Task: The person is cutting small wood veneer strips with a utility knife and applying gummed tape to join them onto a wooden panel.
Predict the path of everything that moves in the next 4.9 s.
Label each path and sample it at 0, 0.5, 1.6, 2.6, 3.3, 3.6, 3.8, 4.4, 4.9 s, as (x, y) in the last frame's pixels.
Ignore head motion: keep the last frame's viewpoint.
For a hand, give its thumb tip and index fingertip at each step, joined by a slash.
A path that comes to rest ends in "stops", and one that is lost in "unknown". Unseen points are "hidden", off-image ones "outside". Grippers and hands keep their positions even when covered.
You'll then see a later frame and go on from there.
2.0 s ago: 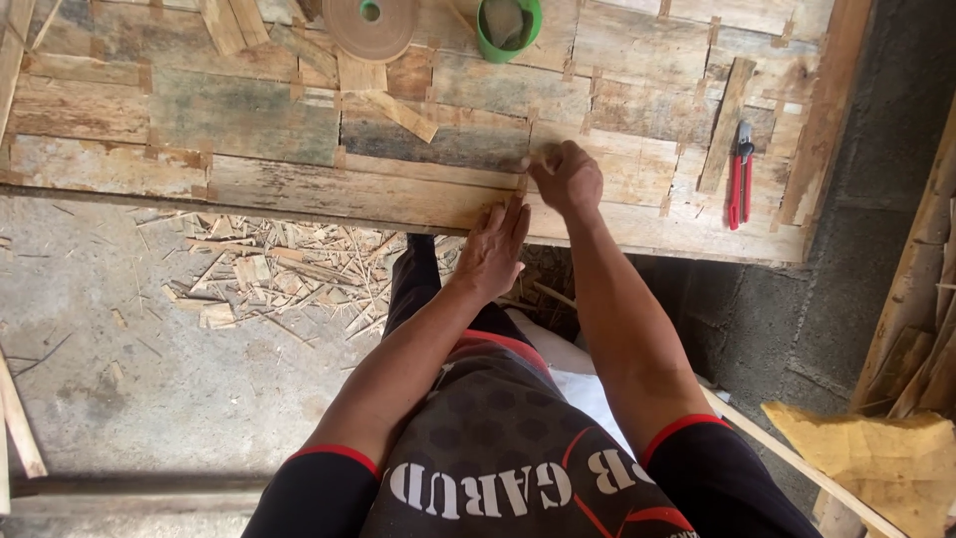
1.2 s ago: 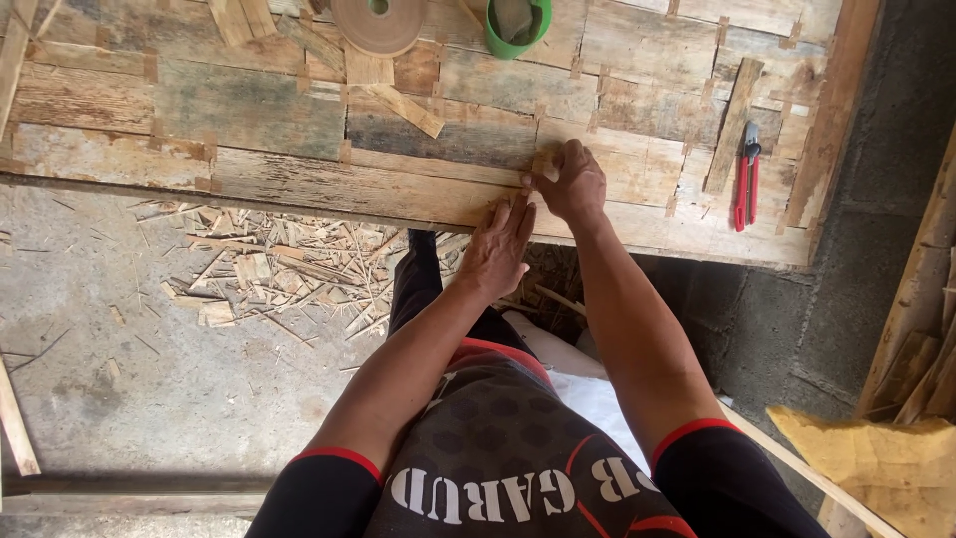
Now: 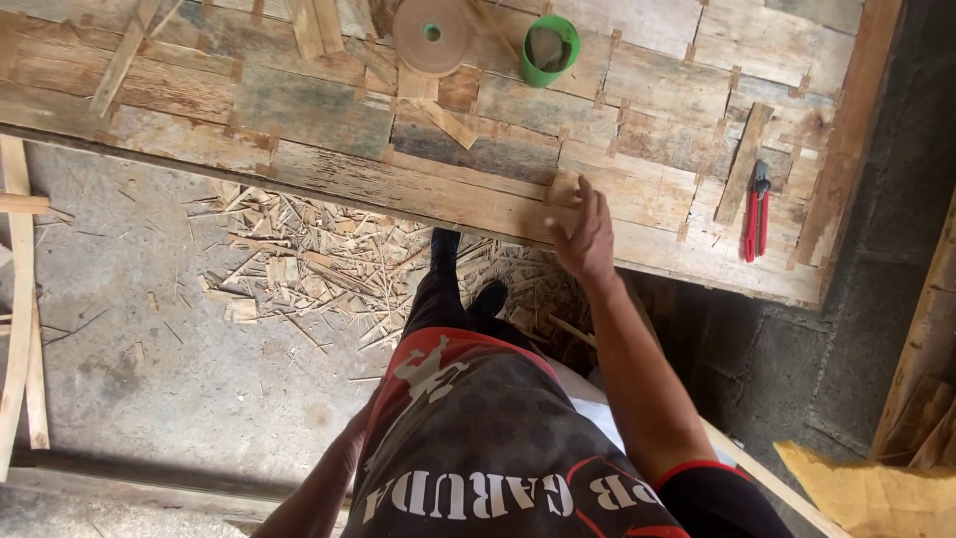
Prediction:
long narrow veneer strip: (391, 82) (98, 266) hidden hidden hidden hidden hidden hidden hidden
left hand: (387, 376)/(416, 397) (397, 287)/(393, 303) outside (180, 153)/(180, 157) (279, 237)/(301, 253) (224, 172)/(232, 175) (280, 93)/(282, 90) (422, 1)/outside (425, 11)/(421, 1)
right hand: (548, 214)/(580, 177) (545, 298)/(546, 265) (456, 152)/(453, 125) (445, 160)/(454, 135) (441, 177)/(446, 151) (442, 178)/(448, 149) (443, 180)/(452, 149) stops

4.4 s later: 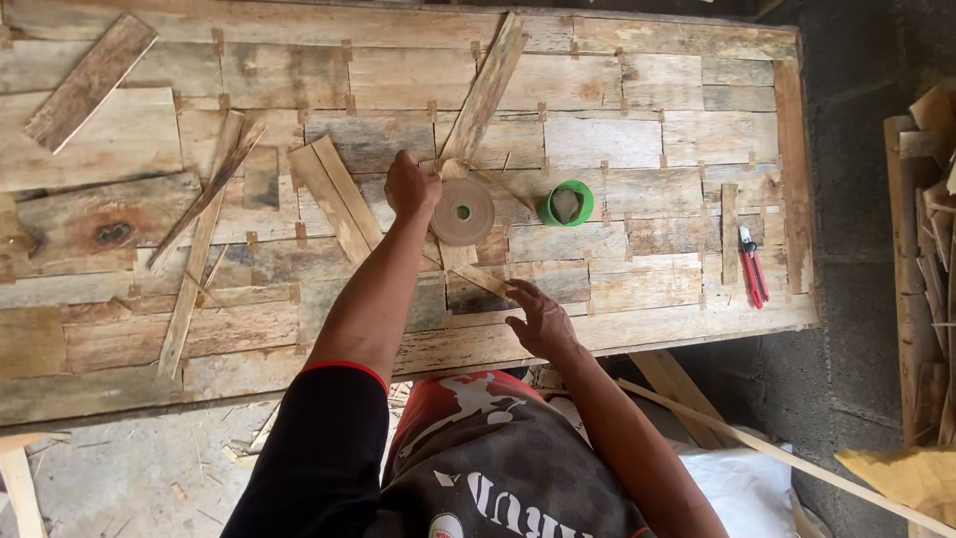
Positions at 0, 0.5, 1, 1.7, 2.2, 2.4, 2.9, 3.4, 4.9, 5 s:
left hand: (434, 174)/(414, 161) (434, 177)/(426, 169) (451, 166)/(426, 154) (466, 156)/(446, 140) (467, 149)/(453, 128) (440, 139)/(431, 124) (353, 249)/(326, 247) (390, 356)/(395, 351) outside outside
right hand: (509, 322)/(509, 293) (506, 319)/(508, 292) (503, 319)/(504, 287) (503, 317)/(505, 286) (503, 320)/(504, 286) (504, 326)/(503, 289) (508, 322)/(513, 286) (528, 323)/(519, 311) (497, 352)/(503, 346) (493, 353)/(497, 348)

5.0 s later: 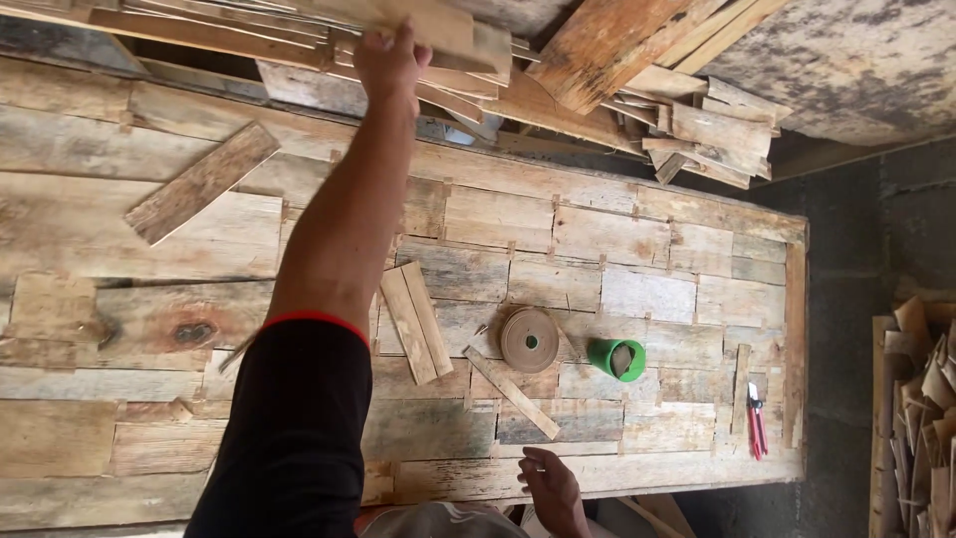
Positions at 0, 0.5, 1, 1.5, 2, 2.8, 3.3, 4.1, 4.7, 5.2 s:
wide split veneer piece: (417, 323) (417, 323) (413, 316) (413, 332) (419, 320) (415, 335) (419, 356) (385, 346) (404, 83) (409, 57)
bunch of thin veneer strips: (236, 356) (236, 356) (298, 320) (270, 336) (331, 357) (394, 336) (393, 353) (375, 331) (421, 90) (423, 62)
left hand: (410, 19)/(406, 28) (341, 180)/(341, 182) (312, 338)/(285, 319) (275, 313)/(265, 314) (316, 321)/(331, 321) (417, 337)/(415, 339) (407, 333)/(409, 333) (401, 327)/(398, 315) (378, 63)/(371, 82) (356, 18)/(356, 31)
right hand: (526, 463)/(525, 454) (471, 387)/(475, 365) (419, 367)/(449, 316) (434, 363)/(449, 333) (446, 343)/(449, 336) (446, 365)/(437, 368) (444, 374)/(440, 364) (440, 379)/(437, 335) (520, 375)/(535, 340) (531, 396)/(536, 368)

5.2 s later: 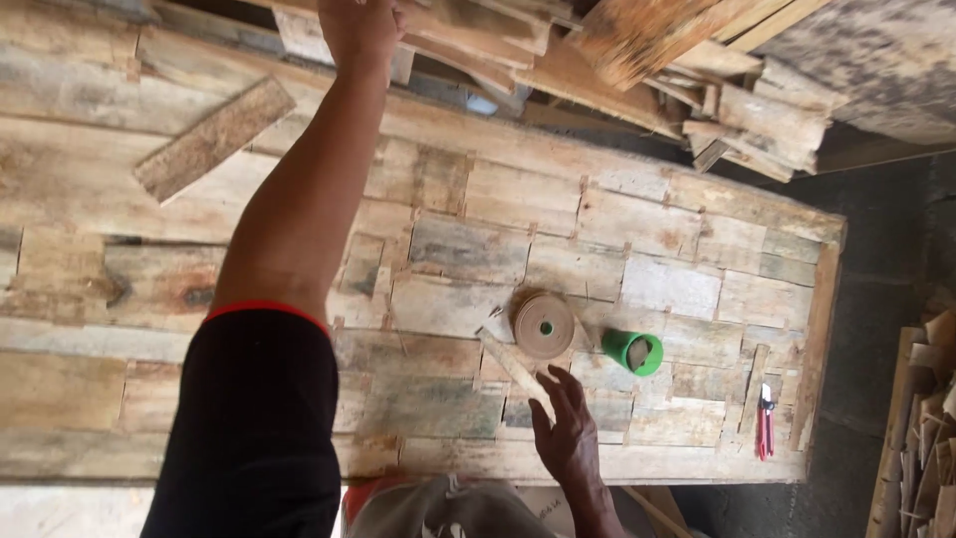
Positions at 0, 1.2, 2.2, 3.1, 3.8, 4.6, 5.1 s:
small grey-brown veneer piece: (360, 265) (245, 330) (366, 354) (505, 513) hidden hidden hidden
left hand: outside (227, 351)/(231, 340) (338, 363)/(340, 368) outside/(486, 532) (254, 387)/(262, 373) (258, 370)/(270, 365) (238, 349)/(236, 349)
right hand: (532, 404)/(540, 375) (424, 364)/(431, 352) (444, 414)/(434, 405) (530, 519)/(527, 518) (512, 516)/(515, 504) (524, 442)/(520, 439) (542, 410)/(552, 389)

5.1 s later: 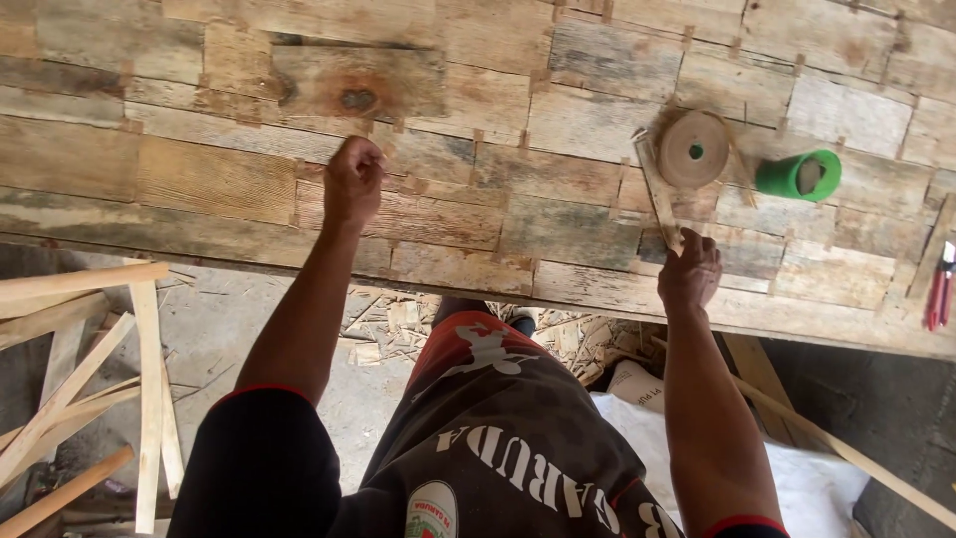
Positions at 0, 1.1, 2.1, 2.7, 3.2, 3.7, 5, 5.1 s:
short narrow veneer strip: (659, 191) (705, 262) (594, 229) outside hidden hidden hidden hidden
small piece of gummed tape: hidden hidden hidden hidden hidden hidden (687, 251) (714, 249)
left hand: (378, 157)/(377, 155) (519, 200)/(516, 200) (595, 239)/(595, 240) outside outside (521, 115)/(515, 121) (686, 244)/(683, 235) (718, 243)/(714, 239)
right hand: (671, 253)/(684, 230) (670, 311)/(674, 299) (653, 291)/(656, 266) (641, 292)/(640, 282) (634, 271)/(634, 261) (607, 228)/(607, 224) (701, 256)/(698, 247) (717, 252)/(715, 246)

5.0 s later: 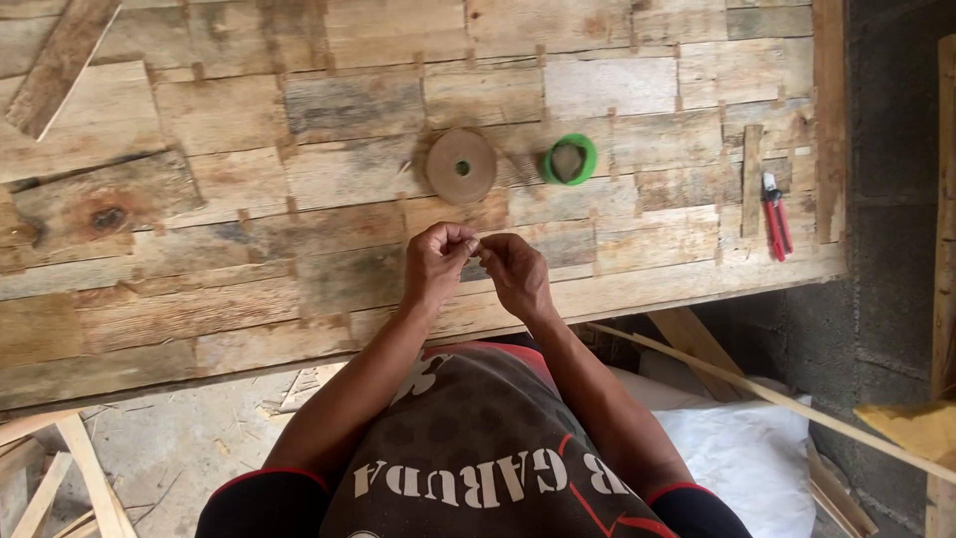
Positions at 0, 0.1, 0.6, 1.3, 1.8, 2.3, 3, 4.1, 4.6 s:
small piece of gummed tape: (476, 247) (505, 236) (575, 160) (559, 173) (582, 173) (575, 173) (569, 171) (579, 276) (680, 184)
left hand: (475, 240)/(471, 233) (503, 230)/(499, 227) (571, 163)/(570, 158) (552, 165)/(520, 159) (568, 162)/(555, 149) (564, 171)/(561, 158) (559, 168)/(559, 153) (579, 278)/(574, 272) (652, 224)/(647, 218)
right hand: (486, 249)/(486, 240) (510, 238)/(510, 232) (584, 168)/(584, 162) (573, 174)/(589, 156) (590, 170)/(606, 160) (595, 171)/(601, 155) (585, 208)/(579, 166) (584, 274)/(584, 275) (690, 183)/(690, 180)

